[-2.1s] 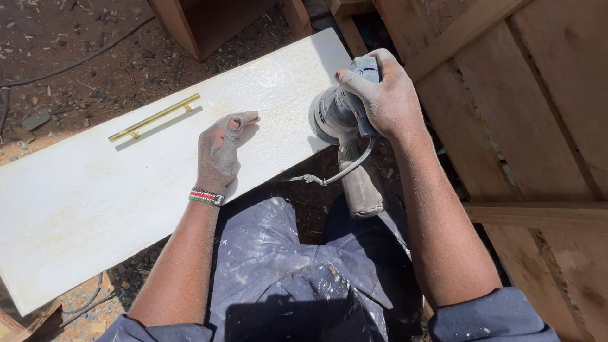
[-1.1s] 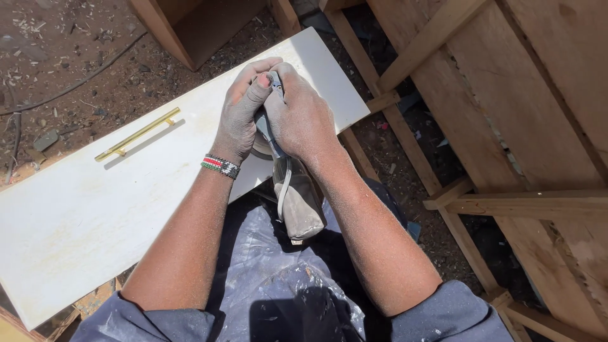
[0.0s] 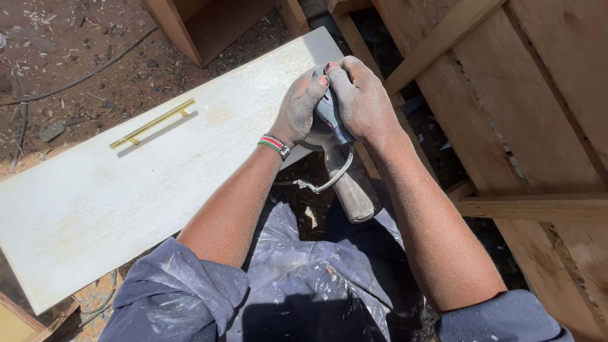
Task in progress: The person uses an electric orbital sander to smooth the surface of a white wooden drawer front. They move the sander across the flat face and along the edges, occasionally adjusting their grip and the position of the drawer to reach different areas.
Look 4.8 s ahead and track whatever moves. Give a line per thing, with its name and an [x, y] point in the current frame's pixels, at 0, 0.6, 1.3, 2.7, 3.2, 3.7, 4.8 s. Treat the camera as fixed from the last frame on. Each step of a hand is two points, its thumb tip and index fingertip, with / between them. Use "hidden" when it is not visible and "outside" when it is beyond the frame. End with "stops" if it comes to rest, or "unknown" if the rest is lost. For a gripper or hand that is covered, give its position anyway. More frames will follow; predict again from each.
electric orbital sander: [329, 116] [286, 130] [267, 141] [279, 135] [230, 159] [157, 191] [277, 130]
left hand: [327, 78]/[329, 92] [269, 95]/[285, 86] [244, 111]/[265, 101] [256, 106]/[276, 95] [195, 139]/[222, 118] [194, 135]/[222, 117] [249, 109]/[271, 92]
right hand: [331, 65]/[333, 85] [268, 81]/[279, 97] [245, 98]/[258, 111] [260, 95]/[275, 107] [197, 127]/[217, 130] [128, 169]/[153, 158] [256, 98]/[270, 107]

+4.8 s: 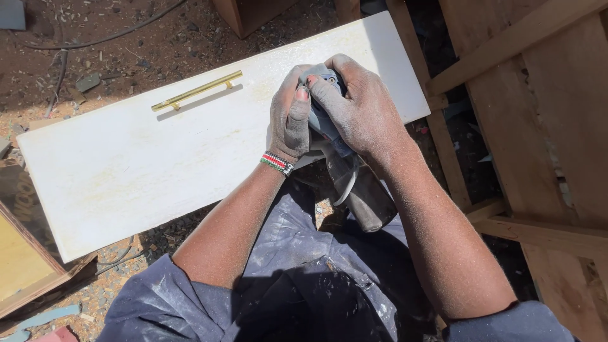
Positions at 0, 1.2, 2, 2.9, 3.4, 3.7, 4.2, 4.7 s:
electric orbital sander: [325, 116] [325, 130] [159, 167] [333, 83] [172, 155] [164, 139] [199, 106] [248, 87]
left hand: [303, 89]/[324, 74] [303, 101]/[313, 82] [116, 162]/[145, 132] [331, 42]/[329, 50] [149, 159]/[175, 159] [112, 123]/[166, 129] [157, 101]/[199, 104] [224, 75]/[249, 82]
right hand: [311, 78]/[322, 89] [302, 91]/[309, 92] [118, 146]/[159, 139] [339, 47]/[342, 54] [156, 146]/[175, 142] [163, 146]/[179, 134] [205, 116]/[208, 106] [261, 82]/[264, 87]

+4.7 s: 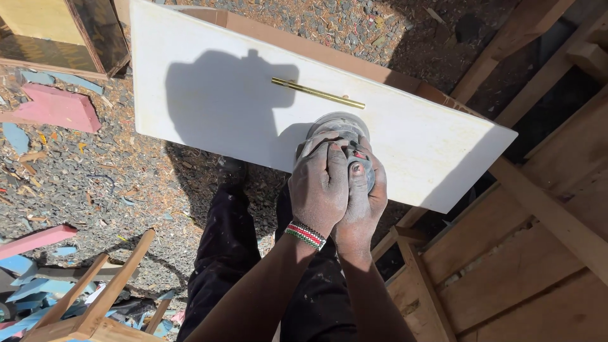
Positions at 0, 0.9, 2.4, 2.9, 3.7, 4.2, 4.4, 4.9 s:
electric orbital sander: [344, 152] [324, 146] [321, 148] [426, 155] [381, 162] [288, 149] [202, 140] [112, 127]
left hand: [335, 140]/[350, 141] [311, 139]/[325, 140] [285, 148]/[304, 135] [436, 147]/[432, 150] [377, 162]/[380, 163] [277, 147]/[290, 148] [179, 140]/[201, 139] [69, 133]/[114, 130]
right hand: [355, 162]/[356, 150] [328, 154]/[328, 142] [305, 163]/[320, 134] [446, 167]/[439, 152] [395, 176]/[393, 158] [303, 161]/[307, 145] [204, 151]/[217, 133] [105, 141]/[126, 118]

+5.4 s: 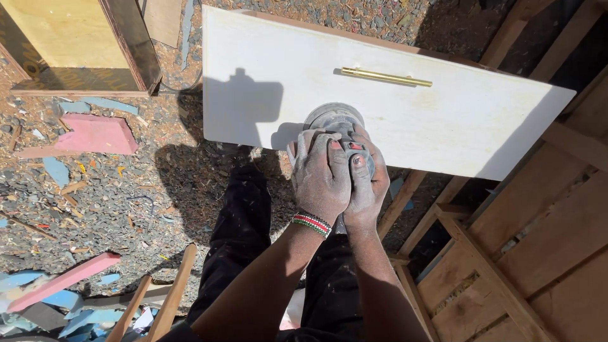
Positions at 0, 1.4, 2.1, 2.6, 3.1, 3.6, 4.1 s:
electric orbital sander: [342, 141] [293, 100] [312, 110] [361, 121] [291, 113] [323, 124] [313, 122]
left hand: [333, 140]/[337, 143] [282, 93]/[294, 90] [308, 105]/[317, 105] [373, 117]/[371, 123] [269, 113]/[287, 108] [313, 120]/[323, 123] [283, 122]/[306, 113]
right hand: [357, 154]/[355, 138] [309, 106]/[308, 94] [338, 121]/[334, 108] [393, 135]/[383, 123] [298, 123]/[300, 110] [343, 137]/[337, 126] [312, 131]/[314, 117]

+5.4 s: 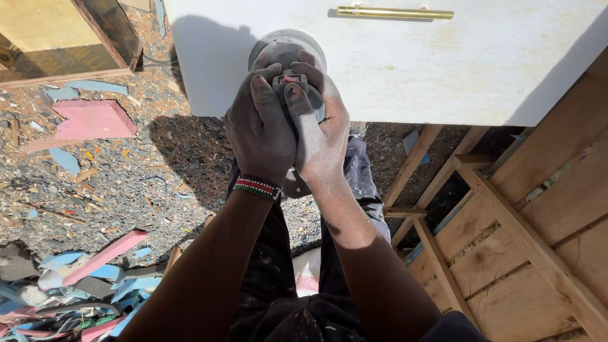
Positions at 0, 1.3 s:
electric orbital sander: [289, 76] [542, 85]
left hand: [257, 83]/[281, 70] [552, 93]/[538, 79]
right hand: [292, 86]/[292, 70] [581, 107]/[553, 91]

